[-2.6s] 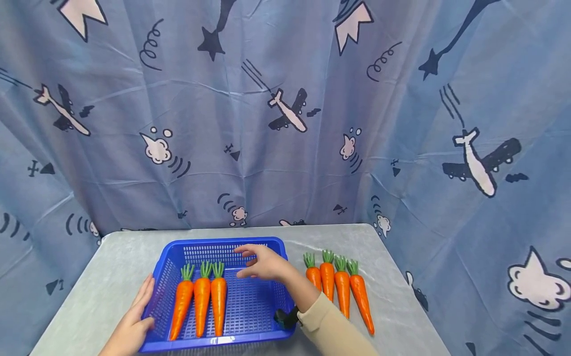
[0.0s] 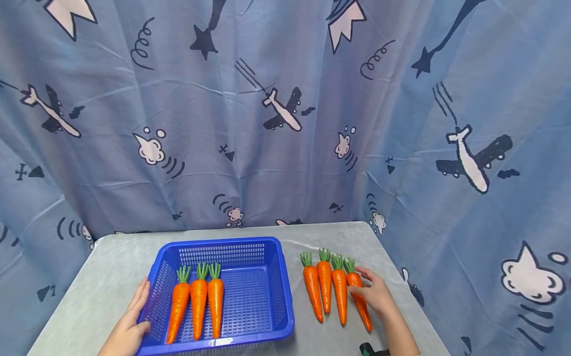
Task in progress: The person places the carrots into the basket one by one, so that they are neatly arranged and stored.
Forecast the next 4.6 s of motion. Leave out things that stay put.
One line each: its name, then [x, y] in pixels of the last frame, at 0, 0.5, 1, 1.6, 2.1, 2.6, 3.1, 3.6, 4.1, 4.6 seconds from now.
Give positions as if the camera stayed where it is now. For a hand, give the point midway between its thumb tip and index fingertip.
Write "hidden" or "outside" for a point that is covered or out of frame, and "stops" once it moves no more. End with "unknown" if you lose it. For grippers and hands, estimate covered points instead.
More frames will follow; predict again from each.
orange carrot with green top: [359, 296] [355, 295] [357, 288] [330, 271] [300, 261] [272, 259] [243, 267] [231, 280] [229, 294] [231, 300]
right hand: [361, 276] [359, 281] [364, 272] [339, 252] [310, 244] [282, 239] [249, 252] [236, 266] [236, 279] [237, 284]

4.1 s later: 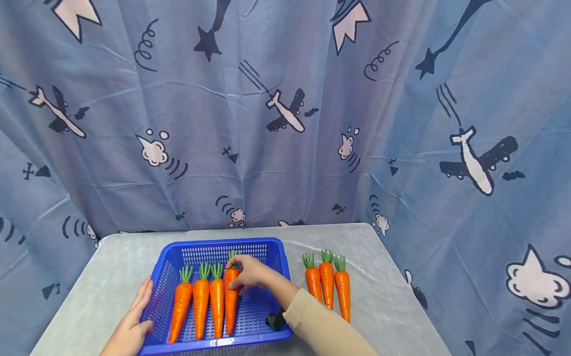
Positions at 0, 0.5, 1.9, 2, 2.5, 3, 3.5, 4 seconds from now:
right hand: [238, 279] [239, 284] [284, 259] [291, 258] [326, 259] [351, 267] [351, 277] [349, 282]

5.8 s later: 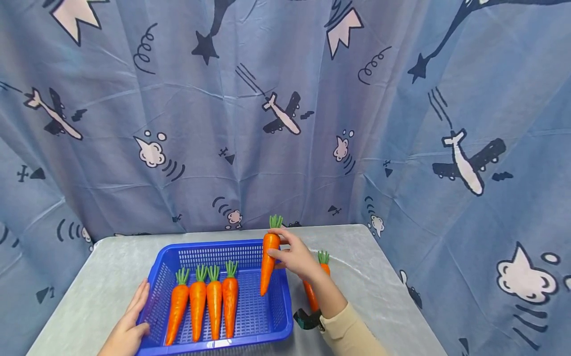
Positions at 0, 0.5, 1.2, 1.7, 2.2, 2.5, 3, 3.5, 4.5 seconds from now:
orange carrot with green top: [269, 256] [248, 265] [243, 291] [247, 298] stops
orange carrot with green top: [325, 269] [325, 269] [325, 269] [325, 269] [325, 269] [325, 269] [325, 269] [325, 269] [324, 283]
right hand: [278, 240] [253, 252] [248, 278] [252, 289] [253, 272] [259, 262] [288, 251] [317, 256] [329, 271]

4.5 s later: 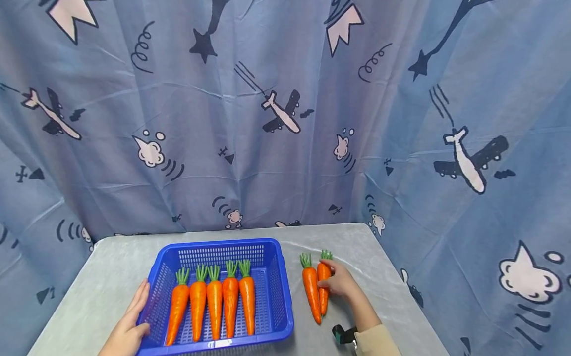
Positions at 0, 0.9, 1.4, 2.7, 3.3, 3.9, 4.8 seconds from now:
orange carrot with green top: [324, 283] [297, 255] [245, 265] [205, 297] stops
right hand: [330, 271] [301, 243] [251, 252] [209, 284] [224, 268] [267, 256] [315, 270]

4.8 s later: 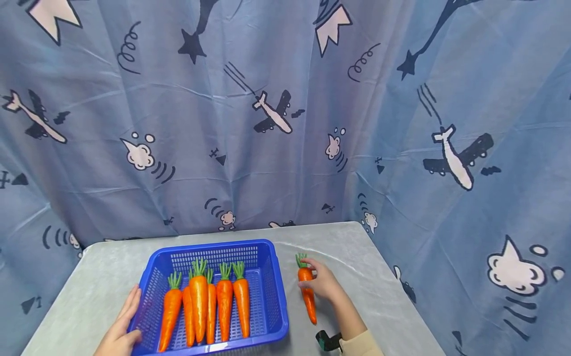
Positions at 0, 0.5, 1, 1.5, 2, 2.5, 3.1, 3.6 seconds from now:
orange carrot with green top: [307, 289] [305, 289] [300, 267] [273, 250] [243, 254] [225, 270] [215, 291] [211, 295]
right hand: [309, 270] [311, 275] [308, 256] [288, 242] [253, 243] [230, 263] [223, 282] [223, 282]

